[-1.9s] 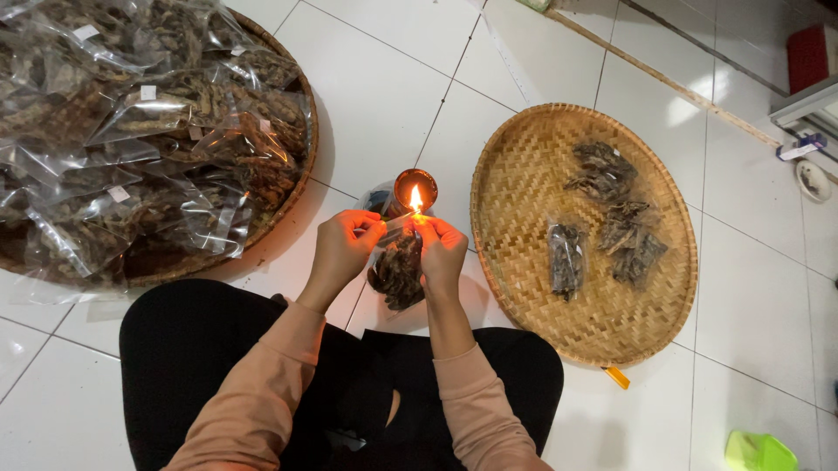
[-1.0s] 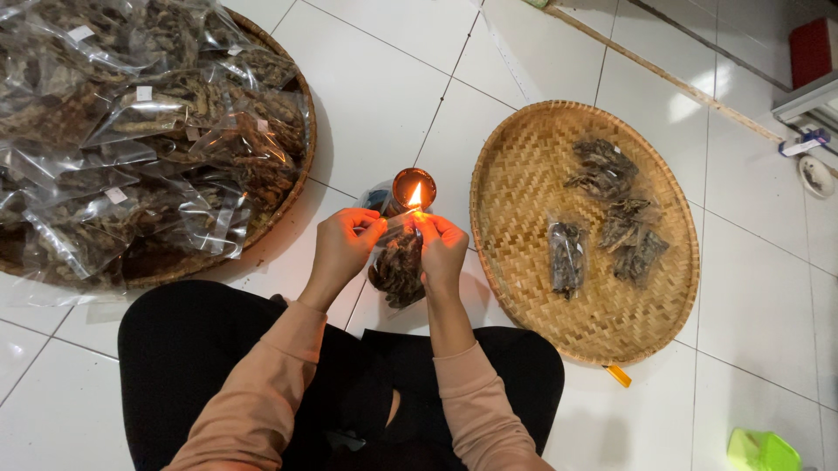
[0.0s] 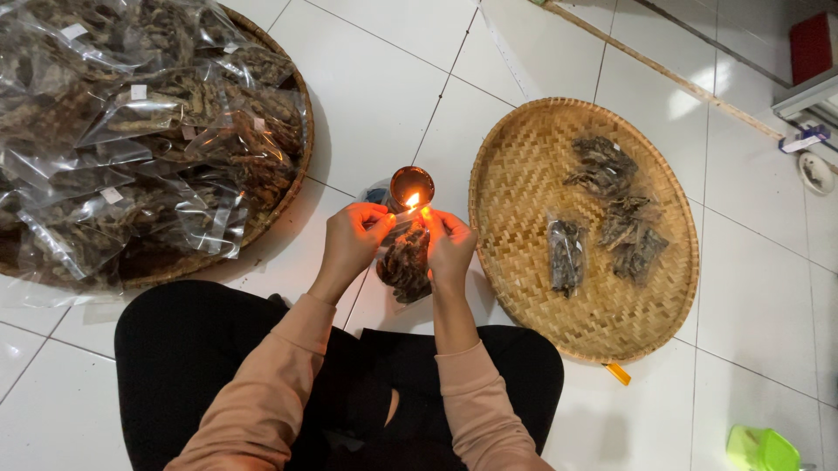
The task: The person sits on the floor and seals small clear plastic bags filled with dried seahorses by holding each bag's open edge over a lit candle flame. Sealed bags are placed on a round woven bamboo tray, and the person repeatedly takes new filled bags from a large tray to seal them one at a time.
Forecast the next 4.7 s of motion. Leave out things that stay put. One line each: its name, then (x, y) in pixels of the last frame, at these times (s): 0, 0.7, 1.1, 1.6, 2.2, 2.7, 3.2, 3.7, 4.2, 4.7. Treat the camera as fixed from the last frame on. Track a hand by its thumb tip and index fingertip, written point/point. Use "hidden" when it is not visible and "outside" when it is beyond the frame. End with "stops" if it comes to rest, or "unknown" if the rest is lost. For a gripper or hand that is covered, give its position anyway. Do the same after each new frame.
clear plastic bag of dried seahorses: (405, 259) (409, 257) (408, 256) (405, 260) (405, 260) (408, 258) (412, 254) (418, 253) stops
left hand: (391, 217)/(384, 213) (393, 217)/(389, 214) (390, 218)/(382, 213) (379, 228)/(375, 232) (377, 228)/(374, 233) (380, 225)/(377, 229) (387, 218)/(382, 219) (391, 214)/(387, 213) stops
right hand: (430, 211)/(423, 211) (436, 207)/(430, 208) (432, 208)/(428, 207) (422, 209)/(417, 212) (420, 208)/(415, 215) (424, 206)/(419, 210) (433, 203)/(428, 204) (443, 199)/(437, 201) (447, 200)/(440, 205) (451, 199)/(443, 201)

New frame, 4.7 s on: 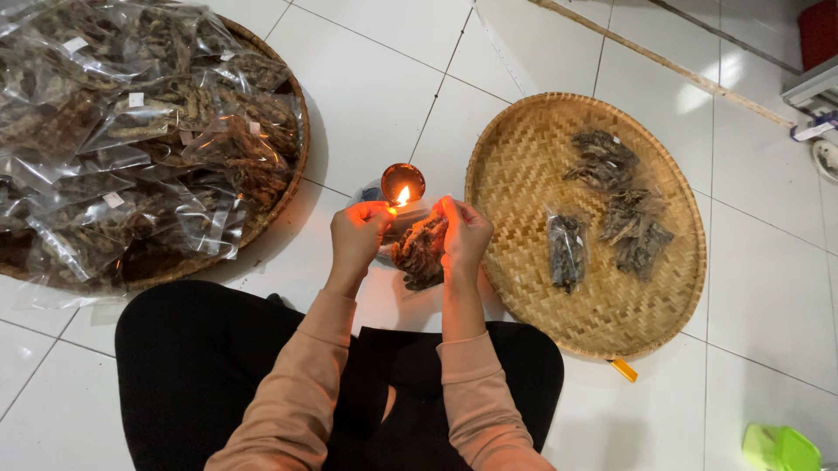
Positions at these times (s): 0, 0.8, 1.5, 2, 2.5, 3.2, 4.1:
clear plastic bag of dried seahorses: (422, 249) (427, 246) (433, 246) (437, 245) stops
left hand: (389, 212)/(389, 208) (390, 212)/(392, 213) (391, 212)/(397, 213) (394, 213)/(398, 213) (400, 213)/(405, 214) (403, 213)/(404, 209) (396, 214)/(399, 211)
right hand: (450, 197)/(442, 200) (455, 198)/(447, 202) (462, 197)/(456, 202) (468, 196)/(461, 201) (478, 197)/(469, 202) (483, 194)/(473, 200) (474, 195)/(465, 200)

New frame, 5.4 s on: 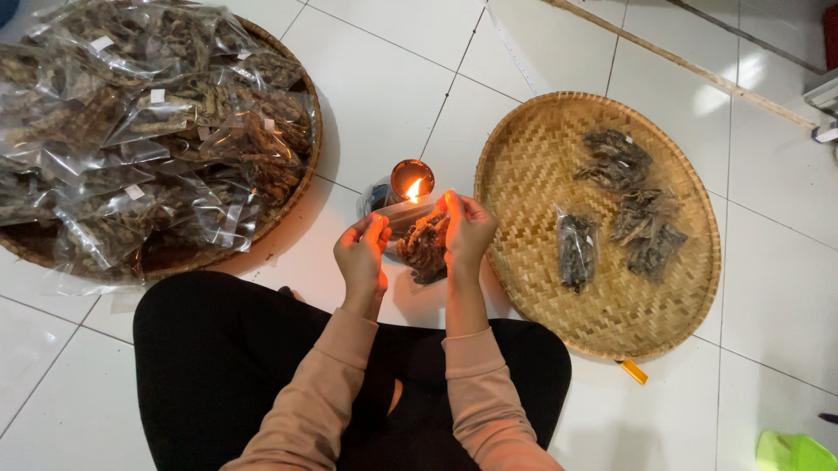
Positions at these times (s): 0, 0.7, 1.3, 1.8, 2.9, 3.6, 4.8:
clear plastic bag of dried seahorses: (424, 241) (410, 247) (404, 253) (402, 255) (427, 241) (444, 240) (424, 241)
left hand: (377, 219)/(377, 217) (360, 228)/(361, 227) (351, 237)/(353, 237) (349, 240)/(352, 240) (383, 215)/(384, 213) (404, 207)/(408, 205) (379, 217)/(379, 214)
right hand: (452, 193)/(445, 197) (434, 198)/(428, 199) (424, 201)/(417, 207) (421, 205)/(414, 212) (457, 191)/(451, 194) (478, 189)/(472, 194) (453, 192)/(446, 196)

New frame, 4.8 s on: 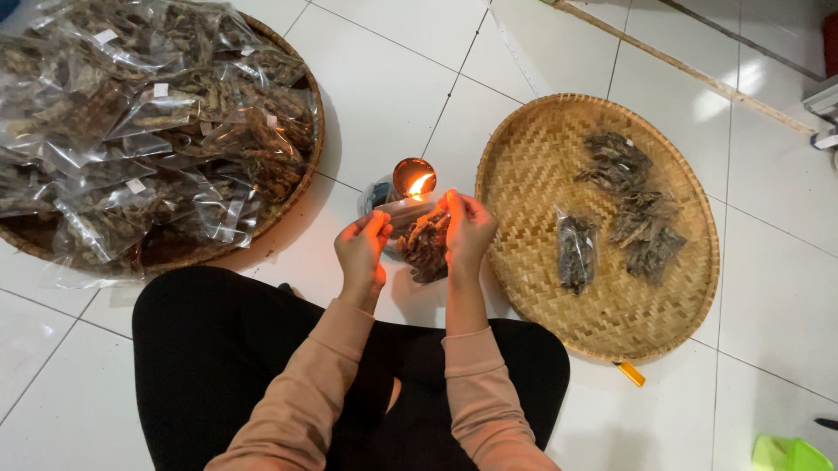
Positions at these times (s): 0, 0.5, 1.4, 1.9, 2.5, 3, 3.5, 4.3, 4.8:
clear plastic bag of dried seahorses: (424, 241) (405, 250) (404, 286) (418, 312) (443, 320) (385, 330) (214, 189) (218, 212) (66, 233)
left hand: (379, 216)/(379, 213) (355, 225)/(358, 225) (372, 271)/(355, 238) (392, 280)/(387, 236) (445, 292)/(454, 276) (401, 290)/(387, 248) (199, 160)/(198, 159) (239, 222)/(192, 162) (34, 219)/(49, 239)
right hand: (454, 192)/(447, 196) (431, 197)/(424, 201) (483, 244)/(469, 243) (488, 263)/(475, 259) (474, 277)/(470, 272) (409, 281)/(408, 278) (457, 227)/(460, 207) (594, 284)/(605, 286) (593, 263)/(595, 261)

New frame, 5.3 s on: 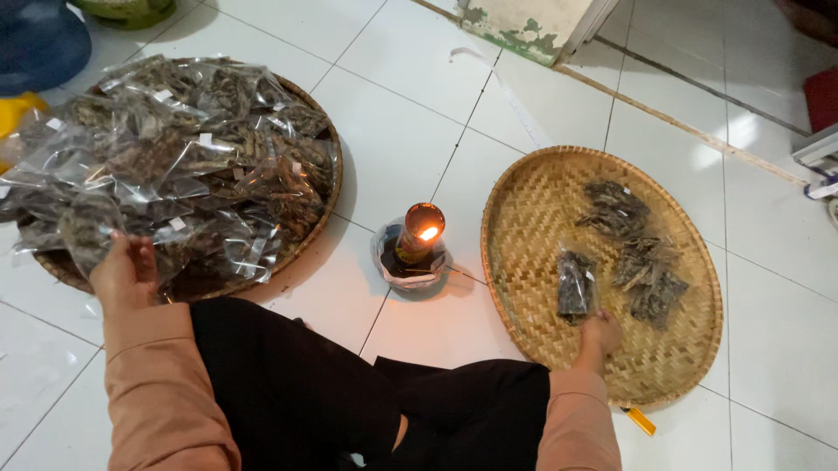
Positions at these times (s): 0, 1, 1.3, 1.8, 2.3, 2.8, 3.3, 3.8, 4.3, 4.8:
clear plastic bag of dried seahorses: (94, 235) (65, 235) stops
clear plastic bag of dried seahorses: (575, 284) (475, 316) (444, 287) (416, 298) (432, 292) (444, 317) (453, 327) (391, 254) (398, 252) (396, 262)
left hand: (108, 218)/(132, 229) (480, 349)/(475, 302) (451, 313)/(451, 269) (415, 320)/(411, 297) (458, 293)/(453, 280) (462, 309)/(459, 310) (367, 303)/(395, 325) (371, 240)/(394, 232) (353, 247)/(392, 221) (355, 246)/(386, 226)
right hand: (599, 305)/(604, 299) (562, 280)/(547, 266) (496, 281)/(493, 245) (460, 278)/(454, 266) (463, 294)/(464, 284) (462, 304)/(465, 303) (506, 313)/(509, 317) (469, 318)/(479, 293) (429, 317)/(441, 290) (468, 295)/(471, 288)

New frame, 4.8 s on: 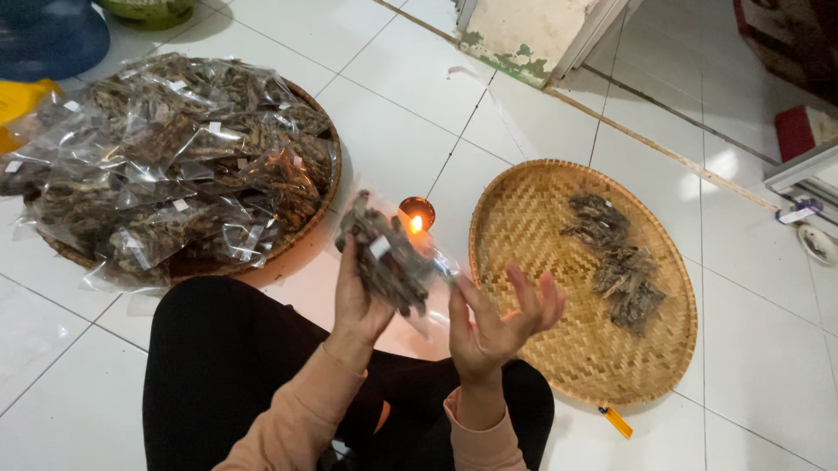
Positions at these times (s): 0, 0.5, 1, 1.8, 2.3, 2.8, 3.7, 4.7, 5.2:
clear plastic bag of dried seahorses: (388, 259) (403, 268) (390, 262) (370, 287) (320, 267) (398, 267) (410, 308) (417, 277) (424, 298)
left hand: (349, 237)/(379, 221) (367, 252)/(402, 239) (353, 253)/(385, 236) (343, 282)/(369, 266) (302, 261)/(336, 244) (351, 299)/(307, 264) (394, 260)/(383, 249) (386, 267)/(398, 256) (419, 291)/(426, 275)
right hand: (454, 284)/(456, 277) (448, 279)/(447, 271) (428, 300)/(438, 283) (421, 272)/(423, 251) (380, 279)/(392, 250) (460, 244)/(453, 245) (490, 285)/(495, 282) (463, 275)/(460, 265) (450, 286)/(449, 280)

